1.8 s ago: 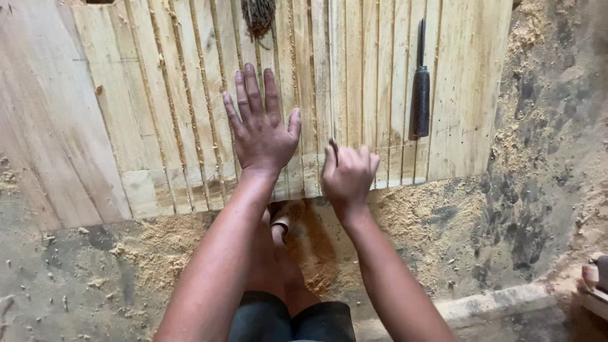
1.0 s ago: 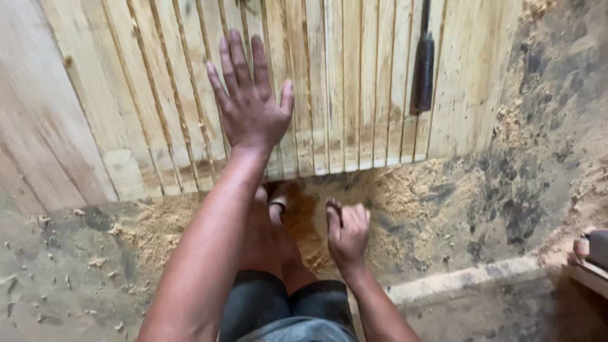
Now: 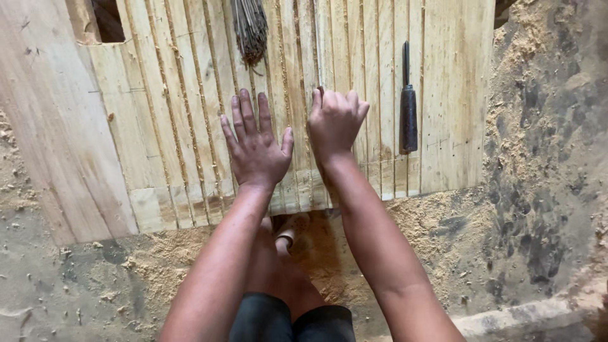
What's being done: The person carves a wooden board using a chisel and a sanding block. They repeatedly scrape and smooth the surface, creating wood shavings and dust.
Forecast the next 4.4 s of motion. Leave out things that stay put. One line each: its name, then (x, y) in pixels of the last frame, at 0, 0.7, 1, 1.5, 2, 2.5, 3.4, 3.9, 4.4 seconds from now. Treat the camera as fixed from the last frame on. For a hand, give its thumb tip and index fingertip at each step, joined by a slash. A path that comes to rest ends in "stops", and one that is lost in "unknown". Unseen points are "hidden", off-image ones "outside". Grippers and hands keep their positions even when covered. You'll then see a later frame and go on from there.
small reddish-brown sanding block: (320, 92) (314, 64) outside outside outside outside (312, 111) (322, 195) (325, 200)
stick broom tied with a blue band: (249, 24) outside outside outside outside outside outside hidden hidden
left hand: (288, 131)/(257, 95) (281, 44)/(272, 18) outside (264, 38)/outside (264, 36)/outside (266, 42)/(259, 2) (269, 49)/(260, 8) (263, 58)/(250, 19) (265, 133)/(239, 101)
right hand: (318, 97)/(319, 109) (310, 50)/(312, 66) outside outside outside outside (308, 93)/(311, 111) (318, 191)/(325, 206) (324, 202)/(327, 213)

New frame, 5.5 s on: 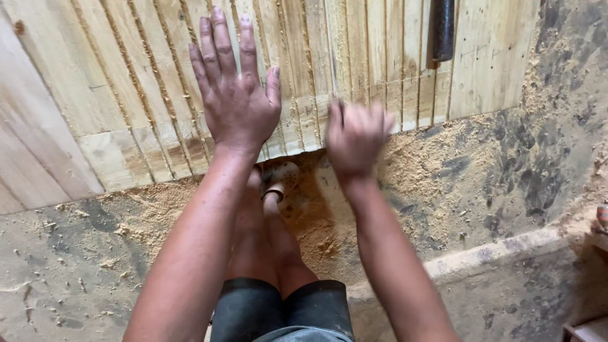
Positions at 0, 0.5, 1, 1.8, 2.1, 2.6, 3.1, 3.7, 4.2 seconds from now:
dark-handled chisel: (442, 17) (450, 39) (376, 219) (369, 206) (371, 206) (370, 202) (375, 202) (374, 211) (371, 209)
left hand: (276, 67)/(238, 21) (278, 73)/(241, 27) (361, 206)/(361, 184) (357, 170)/(382, 172) (360, 171)/(382, 178) (354, 178)/(374, 192) (360, 169)/(374, 189) (360, 194)/(376, 209) (359, 192)/(373, 209)
right hand: (331, 104)/(336, 120) (445, 34)/(453, 31) (386, 247)/(370, 230) (367, 236)/(376, 213) (368, 236)/(377, 213) (366, 228)/(375, 208) (370, 218)/(378, 200) (372, 241)/(378, 220) (371, 240)/(376, 218)

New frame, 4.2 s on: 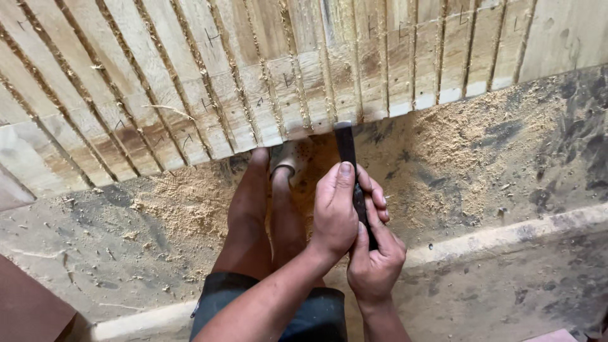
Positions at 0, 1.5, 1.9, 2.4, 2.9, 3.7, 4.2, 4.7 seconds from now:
dark-handled chisel: (355, 188) (351, 170) (347, 157) (347, 125) (346, 187) (337, 184) (337, 171) (337, 170)
left hand: (344, 163)/(364, 184) (336, 159)/(368, 179) (334, 144)/(368, 166) (336, 133)/(367, 162) (344, 181)/(368, 182) (332, 176)/(358, 188) (329, 169)/(358, 184) (327, 160)/(357, 175)
right hand: (362, 222)/(369, 195) (355, 199)/(365, 172) (353, 186)/(364, 158) (353, 172)/(361, 143) (357, 219)/(350, 195) (346, 213)/(346, 188) (345, 207)/(345, 181) (344, 200)/(343, 173)

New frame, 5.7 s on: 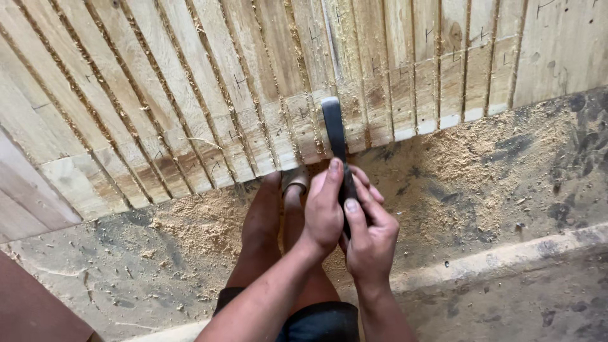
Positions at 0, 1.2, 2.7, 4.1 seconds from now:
dark-handled chisel: (342, 164) (350, 198) (349, 169) outside
left hand: (332, 156)/(364, 175) (346, 190)/(365, 205) (343, 167)/(361, 185) outside
right hand: (351, 196)/(350, 170) (363, 223)/(351, 201) (365, 195)/(347, 178) outside

